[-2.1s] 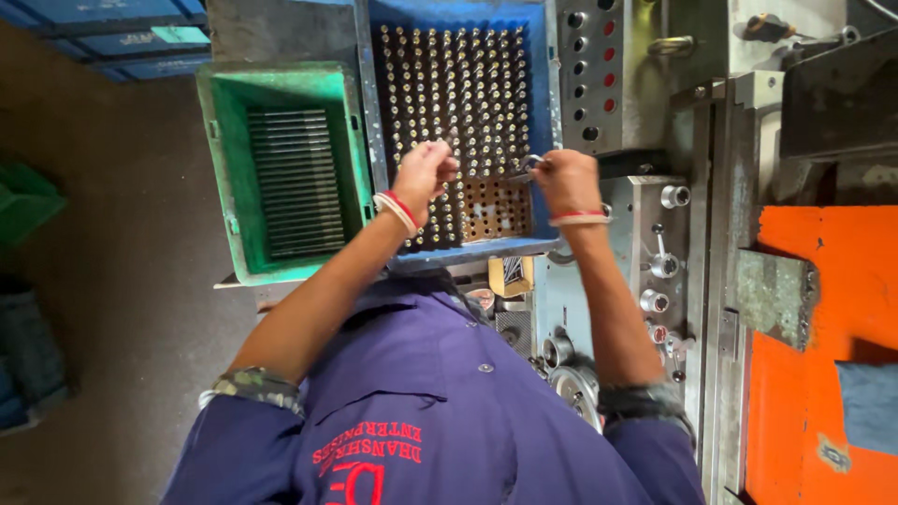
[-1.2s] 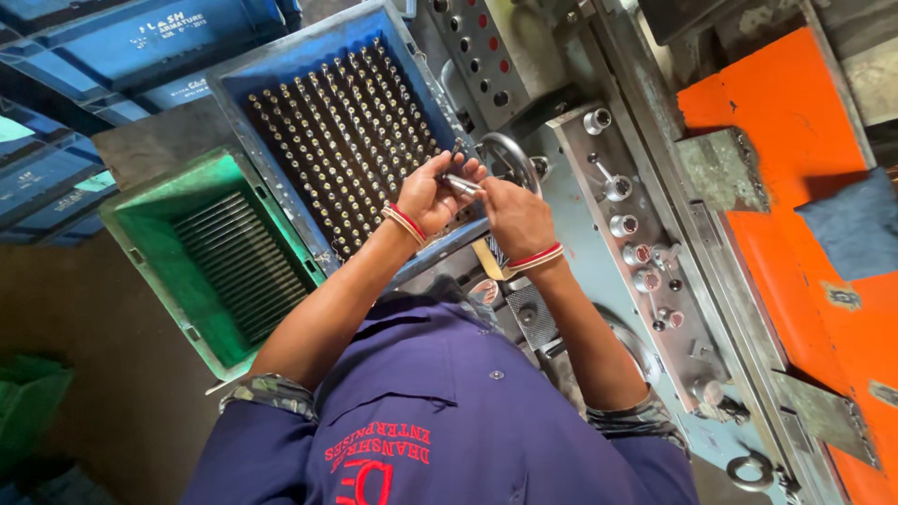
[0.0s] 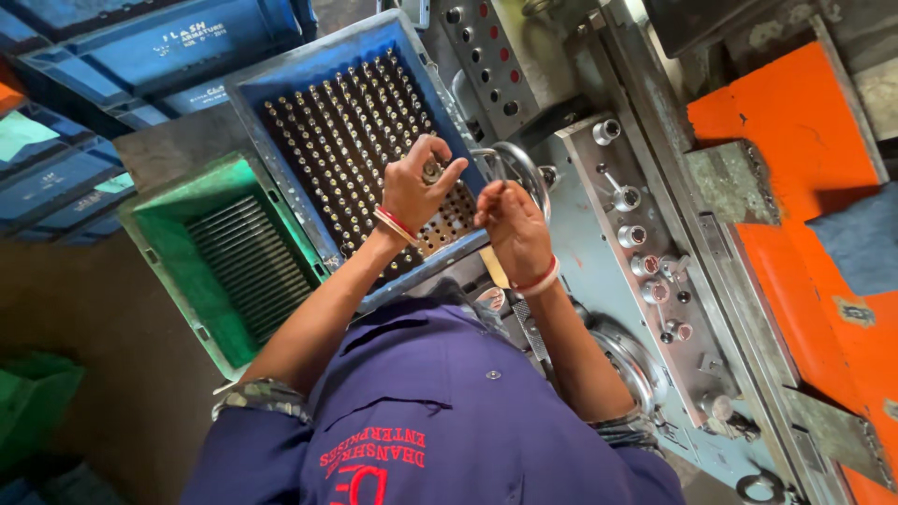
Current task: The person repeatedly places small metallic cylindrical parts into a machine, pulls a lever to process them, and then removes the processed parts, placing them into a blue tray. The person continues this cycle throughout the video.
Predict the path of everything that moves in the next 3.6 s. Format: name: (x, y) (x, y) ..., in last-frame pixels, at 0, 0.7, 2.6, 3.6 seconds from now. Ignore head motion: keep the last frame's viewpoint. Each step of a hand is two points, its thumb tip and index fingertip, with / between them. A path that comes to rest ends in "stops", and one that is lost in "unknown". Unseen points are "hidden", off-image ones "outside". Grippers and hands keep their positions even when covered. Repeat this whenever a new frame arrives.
steel hex key: (484, 160) (473, 212) hidden hidden
steel shaft: (431, 171) (400, 249) (897, 229) outside
small metal clamp collar: (431, 171) (437, 195) hidden hidden
left hand: (461, 159)/(444, 156) (455, 175)/(450, 200) outside outside
right hand: (508, 194)/(487, 196) (484, 220)/(483, 223) unknown

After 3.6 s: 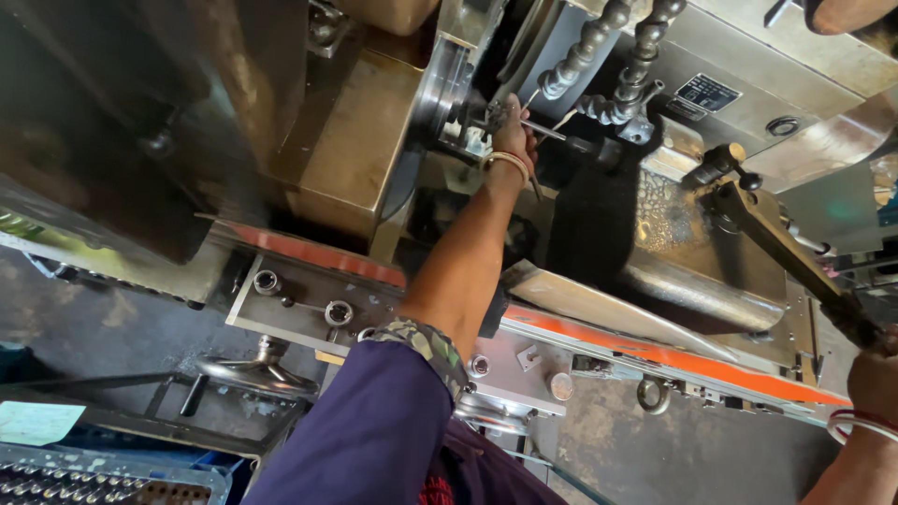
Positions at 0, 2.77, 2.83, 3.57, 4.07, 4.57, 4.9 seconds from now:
steel shaft: (547, 132) (394, 320) (333, 343) (192, 490) outside outside outside
small metal clamp collar: (500, 115) hidden hidden (198, 450) (183, 490) (160, 485) (156, 481)
left hand: (510, 91)/(531, 106) (415, 265)/(433, 270) (342, 295)/(368, 300) (179, 479)/(209, 459) outside/(193, 494) outside (105, 500)/(146, 493)
right hand: (891, 331)/(880, 327) (499, 371)/(506, 369) (490, 389)/(502, 378) outside outside outside outside

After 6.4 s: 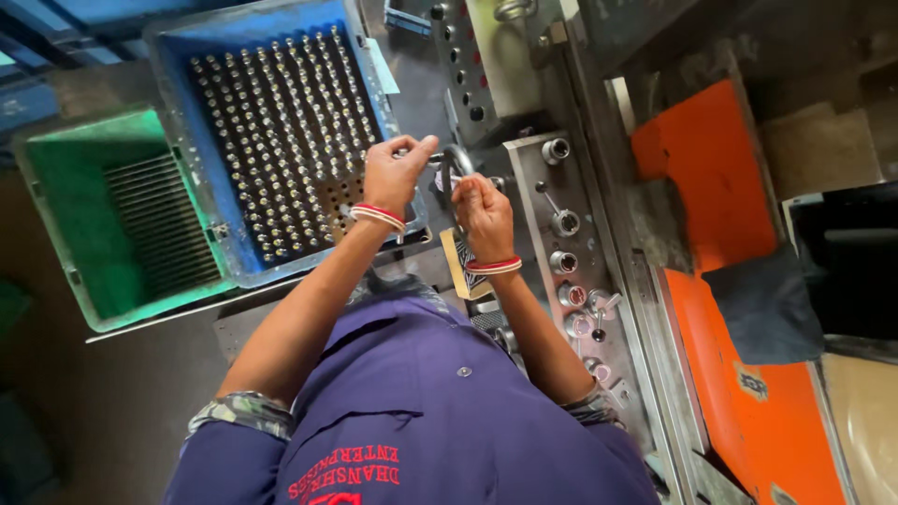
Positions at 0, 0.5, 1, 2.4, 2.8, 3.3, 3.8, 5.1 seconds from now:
steel hex key: (452, 166) (362, 186) hidden hidden (343, 128) (367, 136) (388, 143) (371, 144)
steel shaft: (401, 210) (304, 228) (145, 177) hidden hidden hidden hidden hidden
steel shaft: hidden hidden hidden (380, 159) (312, 173) (386, 201) (388, 172) (316, 129)
small metal clamp collar: (404, 153) (355, 180) (54, 124) (194, 132) (239, 131) (299, 129) (366, 126) (316, 129)
left hand: (431, 140)/(425, 164) (371, 165)/(369, 181) (10, 101)/(51, 132) (185, 142)/(197, 152) (315, 148)/(326, 154) (360, 146)/(366, 160) (328, 76)/(341, 87) (348, 120)/(328, 102)
right hand: (466, 179)/(454, 199) (365, 191)/(374, 196) (178, 192)/(173, 187) (381, 154)/(387, 156) (331, 157)/(330, 147) (392, 194)/(386, 194) (406, 112)/(383, 130) (376, 168)/(382, 184)

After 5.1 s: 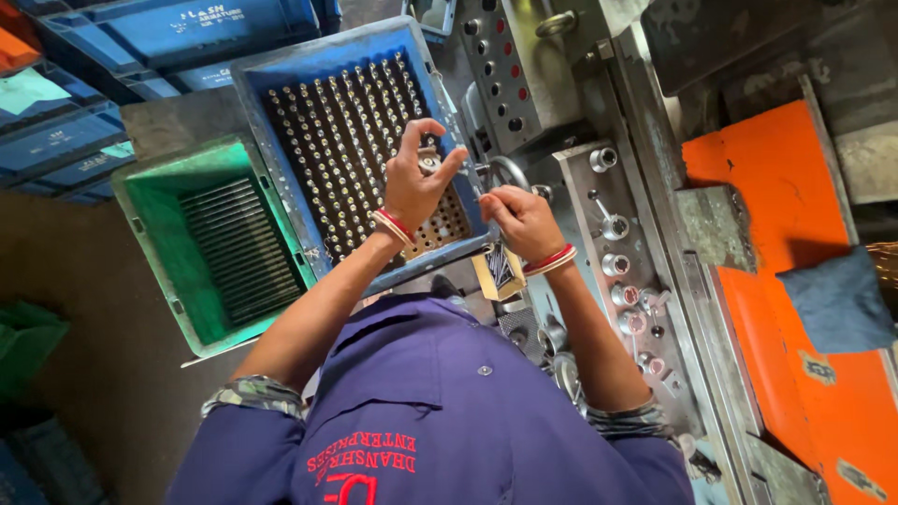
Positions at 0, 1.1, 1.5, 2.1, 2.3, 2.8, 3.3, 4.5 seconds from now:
steel hex key: (477, 174) (473, 192) (563, 305) hidden hidden hidden hidden hidden
steel shaft: (428, 164) (440, 165) (423, 204) outside (842, 275) (839, 288) (837, 300) (868, 296)
small metal clamp collar: (428, 164) (443, 164) (434, 167) outside hidden hidden hidden hidden
left hand: (460, 154)/(438, 138) (473, 161)/(461, 181) (444, 153)/(446, 155) outside outside (836, 309)/(824, 309) outside outside
right hand: (484, 197)/(485, 210) (480, 209)/(490, 245) (555, 310)/(563, 328) outside outside outside unknown

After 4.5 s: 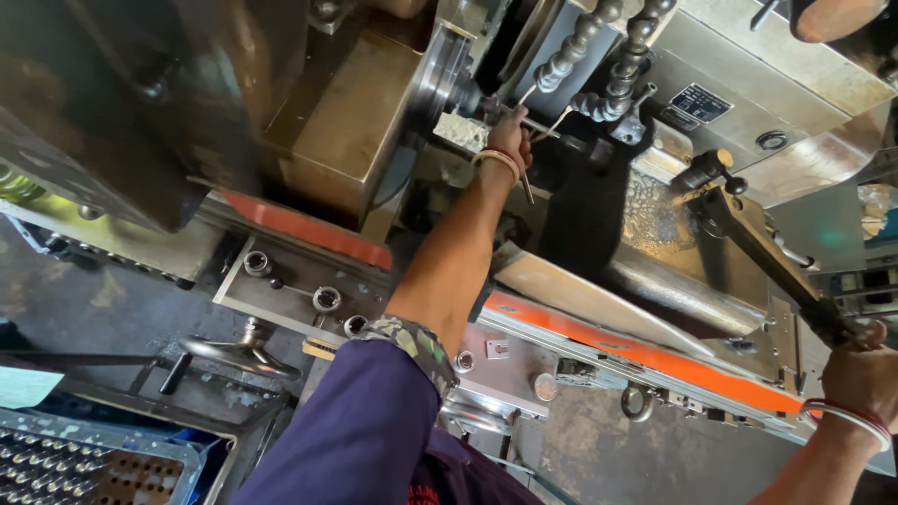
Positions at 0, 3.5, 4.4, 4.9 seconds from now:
steel hex key: hidden (814, 413) (126, 368) outside
steel shaft: (540, 129) (517, 147) outside outside
steel shaft: (525, 180) (531, 121) hidden hidden
small metal clamp collar: (498, 109) hidden (17, 394) outside
left hand: (526, 92)/(522, 120) (499, 106)/(509, 101) (16, 363)/(41, 380) outside
right hand: (875, 334)/(852, 367) (840, 424)/(863, 412) (159, 367)/(172, 359) outside

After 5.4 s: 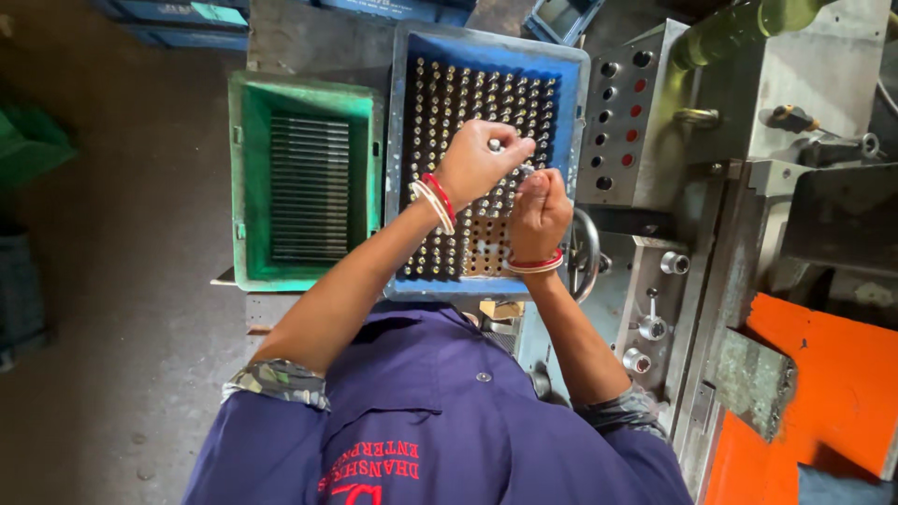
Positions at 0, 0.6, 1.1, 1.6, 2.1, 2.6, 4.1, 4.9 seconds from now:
steel hex key: (529, 168) (526, 222) (527, 246) (520, 222) (540, 236) (562, 252) (556, 378) outside
steel shaft: (495, 144) (509, 224) (493, 279) (493, 279) (493, 279) (493, 279) (493, 279) hidden
steel shaft: hidden hidden (482, 209) (494, 218) (520, 231) (538, 245) (475, 235) (895, 503)
small metal clamp collar: (497, 144) hidden hidden (485, 180) (502, 199) (556, 212) (506, 202) hidden
left hand: (531, 147)/(518, 160) (521, 150)/(503, 157) (475, 206)/(472, 211) (503, 189)/(481, 187) (515, 170)/(507, 185) (559, 204)/(565, 208) (522, 192)/(523, 193) outside
right hand: (544, 175)/(530, 191) (531, 245)/(528, 240) (520, 260)/(525, 249) (505, 239)/(506, 225) (533, 262)/(536, 266) (521, 283)/(544, 285) (541, 379)/(542, 400) outside

